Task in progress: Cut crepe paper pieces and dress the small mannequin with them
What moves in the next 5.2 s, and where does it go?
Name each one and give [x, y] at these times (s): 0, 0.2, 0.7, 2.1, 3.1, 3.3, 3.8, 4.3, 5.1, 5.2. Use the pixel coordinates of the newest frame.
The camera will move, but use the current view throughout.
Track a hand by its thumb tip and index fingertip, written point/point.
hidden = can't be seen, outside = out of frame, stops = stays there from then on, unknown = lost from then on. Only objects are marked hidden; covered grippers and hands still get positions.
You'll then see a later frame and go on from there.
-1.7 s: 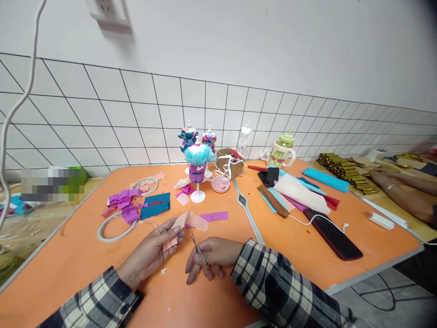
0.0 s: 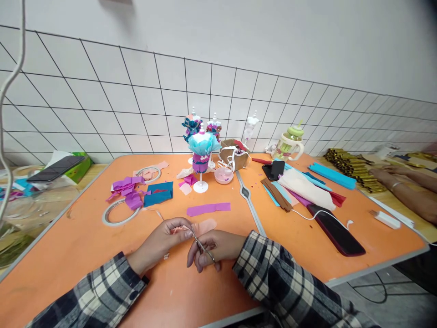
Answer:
long peach crepe paper strip: [199, 228] [200, 228] [199, 229] [201, 233] [199, 224] [200, 227] [201, 263] stops
small metal scissors: [201, 246] [202, 248] [201, 245] [200, 251] [213, 219] [217, 214] [232, 194] [226, 193] stops
left hand: [194, 231]/[190, 235] [194, 234]/[191, 236] [192, 232]/[189, 242] [199, 251]/[190, 253] [175, 216]/[178, 213] [169, 213]/[170, 204] [187, 208]/[191, 198] [201, 168]/[199, 154] stops
right hand: [195, 265]/[186, 267] [196, 269]/[188, 268] [197, 265]/[186, 266] [198, 273]/[193, 277] [211, 230]/[208, 221] [213, 220]/[211, 213] [229, 201]/[235, 196] [215, 173]/[216, 172] [227, 169]/[228, 170] [232, 171]/[233, 172]

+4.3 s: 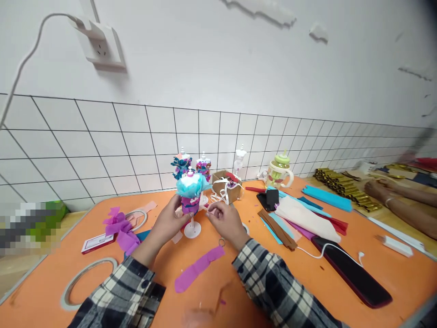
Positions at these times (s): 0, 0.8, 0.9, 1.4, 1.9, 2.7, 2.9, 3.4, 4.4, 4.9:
small mannequin in turquoise and teal paper dress: [190, 200] [190, 204] [190, 204] [181, 200] [143, 266] [126, 279] [113, 278] [117, 274] [117, 279] [132, 285]
scalloped magenta crepe paper band: [190, 201] [189, 204] [190, 204] [179, 196] [133, 262] [125, 287] [113, 288] [109, 272] [113, 277] [131, 284]
narrow purple crepe paper band: [190, 210] [189, 214] [190, 214] [186, 209] [144, 285] [133, 315] [129, 319] outside hidden hidden
left hand: [194, 212]/[191, 196] [193, 211]/[192, 200] [194, 211]/[193, 199] [185, 206]/[184, 196] [128, 282]/[153, 261] [135, 303]/[142, 274] [134, 293]/[140, 269] [118, 273]/[139, 253] [113, 285]/[132, 262] [129, 298]/[146, 273]
right hand: [209, 215]/[211, 213] [222, 208]/[224, 208] [228, 208]/[229, 208] [198, 218]/[201, 197] [160, 296]/[176, 269] [158, 290]/[157, 288] [156, 295]/[152, 295] [138, 319]/[142, 320] [200, 244]/[187, 230] [173, 277]/[165, 281]

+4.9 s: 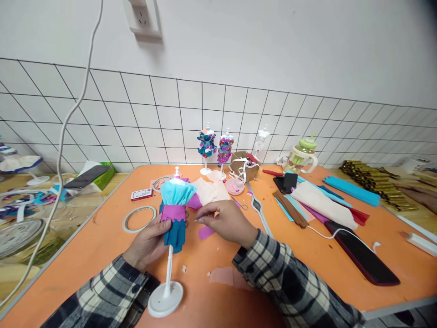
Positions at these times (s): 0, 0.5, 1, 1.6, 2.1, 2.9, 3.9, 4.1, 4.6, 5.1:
narrow purple crepe paper band: hidden [244, 217] [244, 217] [244, 217] [244, 217] [244, 217] [266, 224] hidden hidden hidden
left hand: [172, 223]/[181, 213] [179, 224]/[186, 213] [175, 223]/[180, 211] [178, 227]/[182, 214] [175, 227]/[182, 215] [175, 225]/[184, 218] [175, 223]/[184, 218] [177, 221]/[187, 217] [174, 222]/[186, 217] [189, 226]/[187, 213]
right hand: [200, 219]/[194, 221] [265, 222]/[264, 226] [262, 222]/[257, 224] [265, 216]/[261, 218] [267, 218]/[264, 221] [262, 212]/[263, 216] [265, 222]/[263, 224] [230, 209]/[240, 224] [195, 220]/[194, 214] [187, 227]/[197, 228]

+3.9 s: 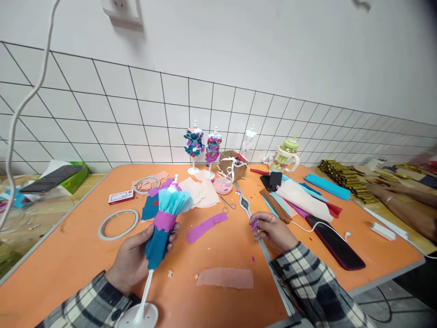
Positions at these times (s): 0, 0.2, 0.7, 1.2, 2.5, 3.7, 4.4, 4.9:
small mannequin in turquoise and teal paper dress: [164, 224] [167, 221] [157, 221] [166, 224] [168, 223] [165, 221] [169, 223] [184, 227]
scalloped magenta crepe paper band: [165, 221] [169, 218] [160, 218] [167, 222] [171, 222] [164, 230] [171, 223] [181, 229]
left hand: [160, 228]/[171, 221] [162, 225]/[174, 220] [159, 226]/[172, 220] [176, 230]/[174, 216] [171, 231]/[173, 217] [169, 232]/[171, 220] [171, 230]/[175, 218] [181, 243]/[185, 223]
right hand: [253, 221]/[251, 224] [218, 210]/[229, 224] [182, 223]/[181, 217] [173, 231]/[185, 231] [183, 221]/[186, 221] [173, 239]/[174, 248] [180, 224]/[183, 224] [184, 237]/[187, 236]

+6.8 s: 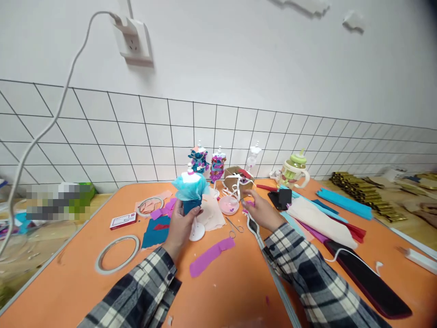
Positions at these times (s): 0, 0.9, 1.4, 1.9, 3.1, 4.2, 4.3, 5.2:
long peach crepe paper strip: hidden hidden outside [216, 302] [209, 278] [223, 299] stops
small mannequin in turquoise and teal paper dress: [191, 199] [200, 203] stops
white tape roll: [117, 254] [117, 254] [117, 254] [117, 254] [117, 254] [124, 244] [135, 233] [190, 248]
scalloped magenta crepe paper band: [250, 202] [251, 190] hidden hidden hidden hidden hidden hidden
left hand: [200, 206]/[192, 193] [208, 215]/[209, 221] [196, 225]/[190, 223] outside/[214, 325] [192, 304]/[202, 302] [133, 250]/[124, 255] [126, 243]/[120, 249] unknown
right hand: [244, 200]/[244, 195] [253, 206]/[246, 205] outside/[227, 327] [225, 291]/[220, 288] outside/[212, 288] outside/[197, 318] outside/[200, 320] [191, 273]/[192, 267]

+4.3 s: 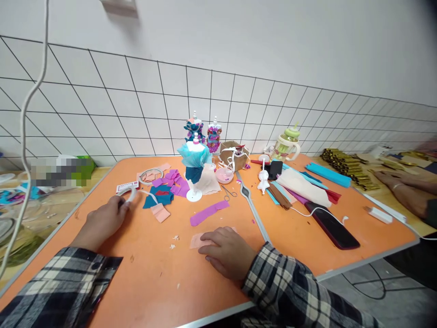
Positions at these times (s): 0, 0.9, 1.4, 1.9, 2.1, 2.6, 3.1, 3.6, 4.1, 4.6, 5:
small metal scissors: [229, 193] [229, 193] [229, 193] [227, 192] [230, 192] [234, 198] [231, 194] [222, 205] [213, 211] [214, 215] [218, 210]
white tape roll: [137, 195] [188, 201] [194, 197] [177, 198] [171, 203] [156, 198] [170, 192] [173, 198] [182, 206] [203, 214] [209, 219]
right hand: [207, 260]/[199, 251] [190, 217]/[190, 215] [195, 212]/[195, 212] [228, 195]/[227, 194] [232, 199]/[231, 196] [243, 201]/[240, 201] [237, 201]/[235, 199] [221, 207]/[217, 205] [208, 216]/[210, 213] [204, 221]/[213, 215] [208, 217]/[216, 212]

